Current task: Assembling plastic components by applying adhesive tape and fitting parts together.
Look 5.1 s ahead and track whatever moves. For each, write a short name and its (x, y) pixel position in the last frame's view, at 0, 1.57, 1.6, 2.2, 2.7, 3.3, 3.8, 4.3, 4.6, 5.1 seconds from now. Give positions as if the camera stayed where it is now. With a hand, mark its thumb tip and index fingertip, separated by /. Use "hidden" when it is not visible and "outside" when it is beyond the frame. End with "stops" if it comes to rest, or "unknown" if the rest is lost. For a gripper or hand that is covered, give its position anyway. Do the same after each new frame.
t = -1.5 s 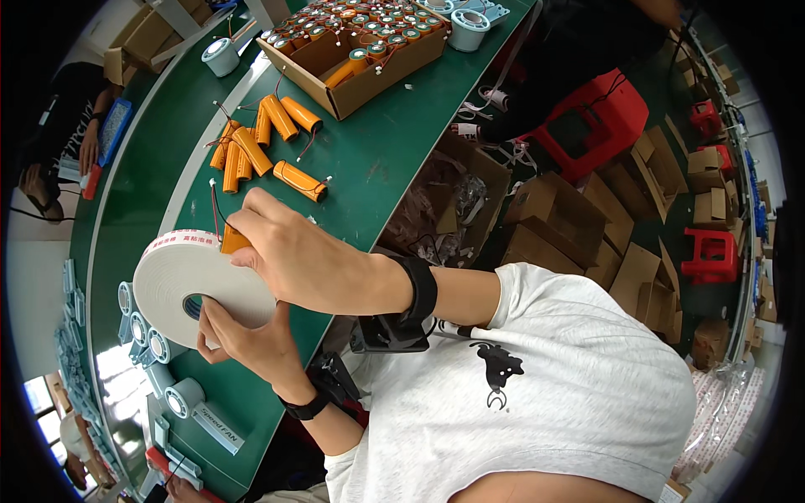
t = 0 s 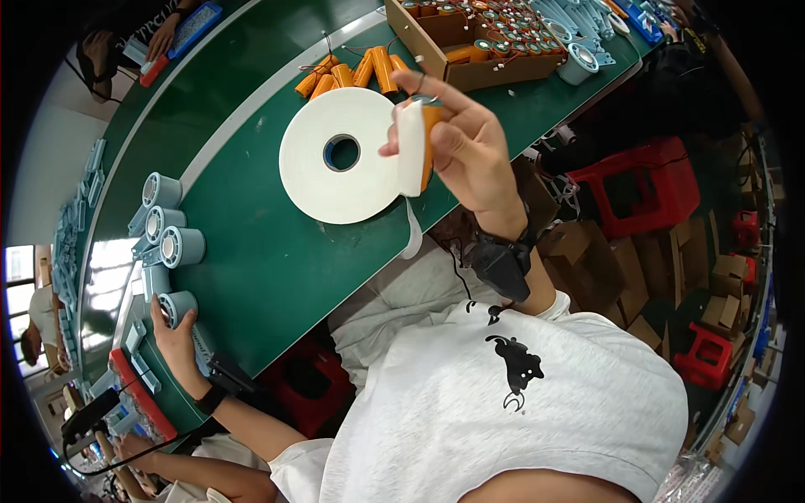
white tape roll: (342, 155) (342, 155) (342, 155) (342, 155) (342, 155) (276, 184) (177, 266) (208, 260) (221, 268) (230, 330)
orange battery with wire: (425, 145) (238, 324) (232, 326) (271, 19) (350, 6) stops
orange battery with wire: (382, 69) (382, 69) (382, 69) (382, 69) (393, 109) (411, 181) (358, 230) (244, 204) (250, 194) (264, 186)
light blue fan housing: (184, 316) (222, 319) (219, 320) (233, 22) (318, 15) stops
left hand: (191, 307)/(160, 295) (243, 300)/(229, 290) (246, 301)/(227, 288) (211, 35)/(201, 7) (302, 154)/(291, 122) (336, 225)/(269, 189) (242, 248)/(165, 255) (280, 256)/(218, 266) (286, 261)/(232, 277) (194, 327)/(174, 313)
right hand: (444, 123)/(405, 89) (283, 300)/(264, 298) (282, 301)/(261, 298) (421, 56)/(418, 36) (372, 76)/(376, 70) (373, 201)/(382, 185) (334, 259)/(344, 252) (241, 216)/(251, 198) (237, 172)/(243, 169) (183, 217)/(184, 193)

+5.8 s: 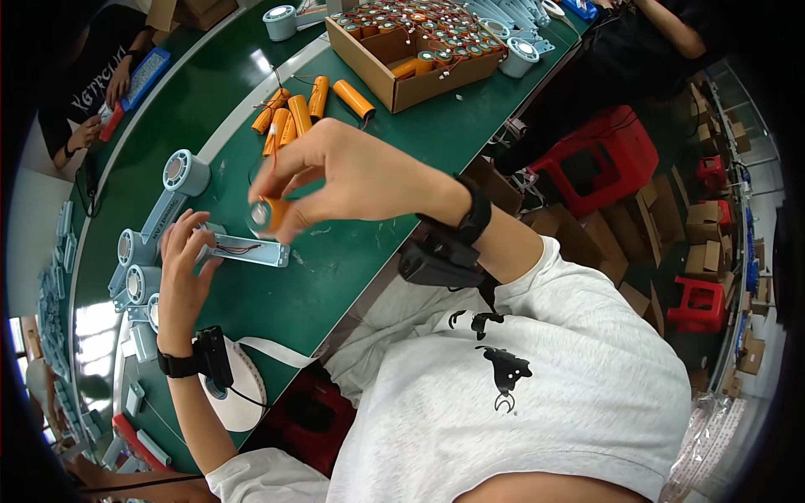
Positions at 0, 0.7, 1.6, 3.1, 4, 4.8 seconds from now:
white tape roll: (235, 389) (235, 389) (235, 389) (159, 370) (214, 307) (214, 382)
orange battery with wire: (270, 215) hidden (271, 91) (306, 29) stops
orange battery with wire: (353, 155) (353, 155) (353, 155) (316, 305) (235, 223) (281, 274)
light blue fan housing: (224, 246) (223, 243) (212, 101) (301, 24) stops
light blue fan housing: (179, 184) (179, 184) (179, 184) (179, 184) (179, 184) (213, 231)
left hand: (215, 262)/(215, 227) (209, 236)/(213, 209) (168, 138)/(175, 86) (201, 349)/(160, 367) (278, 291)/(212, 303) (198, 297)/(178, 256)
right hand: (292, 247)/(274, 228) (250, 244)/(238, 231) (270, 134)/(268, 128) (305, 342)/(316, 324) (211, 195)/(217, 197) (288, 277)/(284, 273)

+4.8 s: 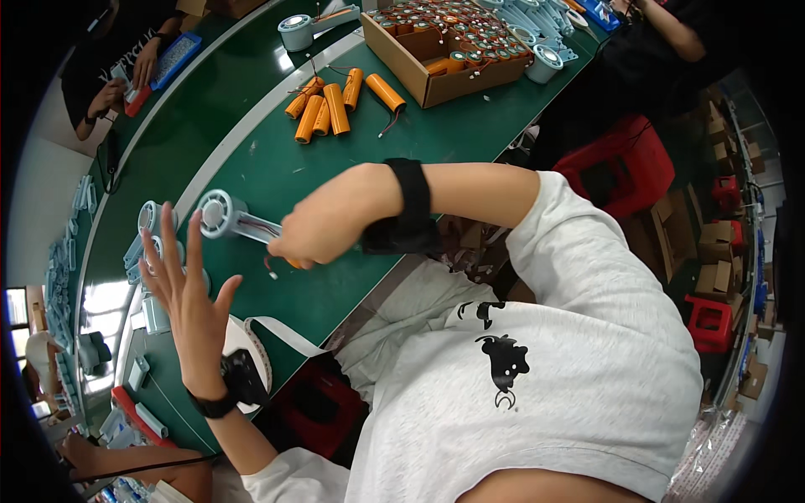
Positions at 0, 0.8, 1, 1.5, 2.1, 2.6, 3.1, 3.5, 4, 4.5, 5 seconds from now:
white tape roll: (240, 352) (240, 352) (240, 352) (240, 352) (240, 352) (240, 352) (240, 352) (240, 352) (240, 352) (250, 376) (219, 376)
orange battery with wire: (297, 262) (330, 241) (320, 255) (347, 250) (382, 245) (364, 255) (345, 245) (260, 115) (248, 84) stops
orange battery with wire: (385, 92) (385, 92) (385, 92) (385, 92) (385, 92) (385, 92) (385, 92) (385, 92) (358, 166) (326, 283) (378, 274)
light blue fan housing: (230, 219) (288, 246) (282, 246) (278, 244) (304, 242) (312, 246) (304, 240) (226, 105) (247, 70) stops
left hand: (212, 282)/(196, 240) (285, 259)/(281, 250) (280, 251)/(278, 240) (277, 255)/(288, 243) (303, 261)/(309, 258) (294, 244)/(295, 245) (296, 261)/(297, 218) (180, 140)/(191, 90) (171, 186)/(150, 146) (283, 386)/(228, 378) (247, 328)/(184, 347)
right hand: (304, 265)/(299, 261) (324, 258)/(313, 243) (315, 258)/(313, 249) (318, 257)/(318, 250) (377, 260)/(385, 251) (346, 257)/(342, 246) (346, 246)/(323, 231) (277, 136)/(264, 130) (377, 104)/(376, 102) (294, 257)/(294, 269) (338, 297)/(341, 287)

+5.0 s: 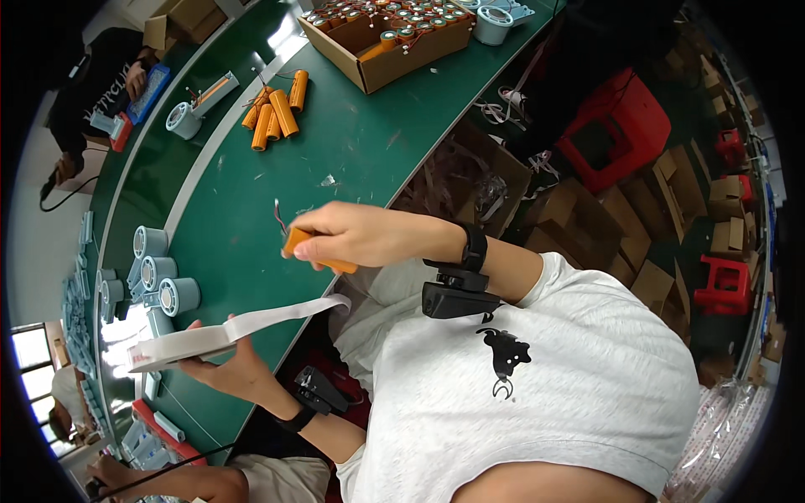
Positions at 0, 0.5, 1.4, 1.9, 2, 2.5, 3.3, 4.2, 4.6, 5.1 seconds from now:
white tape roll: (180, 348) (198, 314) (196, 383) (217, 411) (209, 401) (202, 398) stops
orange battery with wire: (320, 251) (212, 224) (154, 324) (121, 308) (128, 306) (180, 292) (235, 205) (238, 218) (244, 232) (227, 214)
light blue fan housing: (175, 296) hidden hidden hidden (177, 295) (179, 299) (237, 258) (235, 245) (236, 249) (209, 236)
left hand: (231, 316)/(179, 338) (264, 300)/(200, 313) (246, 363)/(202, 379) (260, 401)/(226, 406) (238, 400)/(213, 405) (179, 313)/(161, 273) (232, 276)/(233, 260) (233, 239)/(235, 224) (229, 243)/(229, 225) (221, 263)/(208, 217)
right hand: (290, 277)/(299, 268) (207, 240)/(210, 225) (140, 313)/(144, 304) (133, 311)/(138, 306) (177, 350)/(179, 341) (213, 292)/(202, 284) (261, 229)/(239, 204) (262, 236)/(249, 229) (263, 235)/(256, 230) (259, 235)/(259, 234)

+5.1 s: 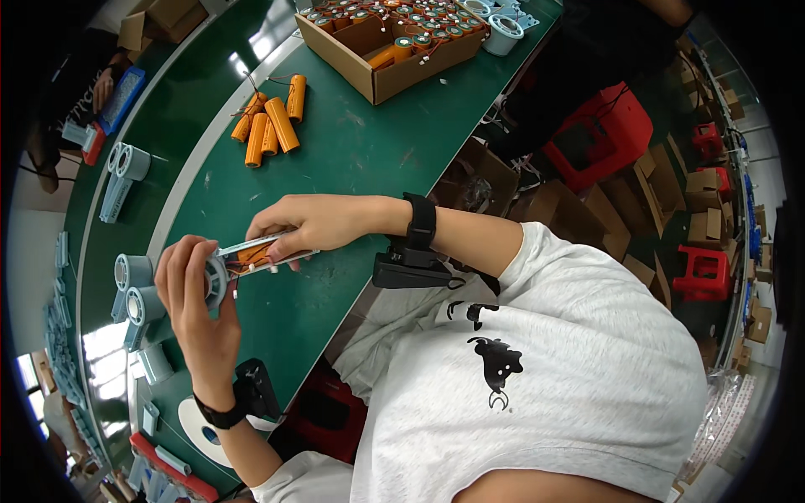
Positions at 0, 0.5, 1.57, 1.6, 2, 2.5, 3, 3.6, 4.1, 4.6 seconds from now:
white tape roll: (214, 431) (214, 431) (214, 431) (214, 431) (222, 420) (202, 348) (211, 325) (220, 308) (209, 376) (221, 385)
orange battery with wire: (255, 255) (84, 218) (112, 164) (114, 161) (159, 103) stops
orange battery with wire: (282, 124) (274, 138) (332, 201) (339, 204) (286, 331) (307, 261) (235, 204) (227, 219) (213, 220) (229, 269)
light blue fan housing: (223, 272) (73, 250) (127, 187) stops
light blue fan housing: (128, 170) (128, 170) (128, 170) (128, 170) (128, 170) (128, 170) (128, 170) (128, 170) (128, 170) (223, 179)
left hand: (227, 291)/(213, 244) (80, 256)/(67, 246) (219, 274)/(162, 286) (218, 297)/(158, 308) (263, 430)/(213, 428) (260, 318)/(189, 344) (269, 295)/(206, 319) (278, 296)/(220, 298) (246, 373)/(203, 382) (190, 286)/(168, 229)
right hand: (268, 259)/(266, 257) (259, 142)/(282, 121) (308, 210)/(304, 204) (312, 211)/(309, 204) (277, 374)/(264, 339) (293, 304)/(297, 278) (214, 228)/(215, 213) (211, 220)/(223, 207) (217, 228)/(220, 206) (247, 277)/(241, 259)

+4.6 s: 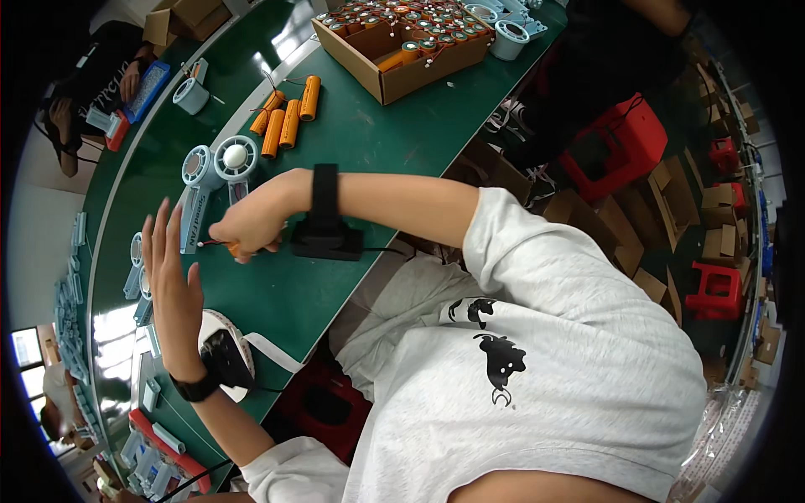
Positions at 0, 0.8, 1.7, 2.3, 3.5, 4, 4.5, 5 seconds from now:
white tape roll: (224, 355) (224, 355) (224, 355) (224, 355) (208, 357) (186, 351) (215, 285) (219, 286)
orange battery with wire: (235, 249) (319, 220) (298, 233) (236, 169) hidden hidden hidden hidden
orange battery with wire: (309, 98) (309, 98) (309, 98) (309, 98) (253, 332) (304, 264) (242, 233) (229, 204)
light blue fan housing: (237, 170) (279, 232) (270, 240) (216, 177) (224, 85) stops
left hand: (197, 264)/(181, 208) (277, 248)/(280, 231) (262, 237)/(262, 224) (193, 218)/(186, 175) (236, 354)/(192, 354) (233, 320)/(167, 341) (270, 295)/(209, 290) (273, 291)/(212, 282)
right hand: (252, 259)/(248, 243) (311, 230)/(302, 216) (307, 237)/(283, 230) (321, 147)/(305, 139) (257, 363)/(267, 351) (298, 293)/(306, 291) (235, 240)/(238, 219) (217, 197)/(215, 198)

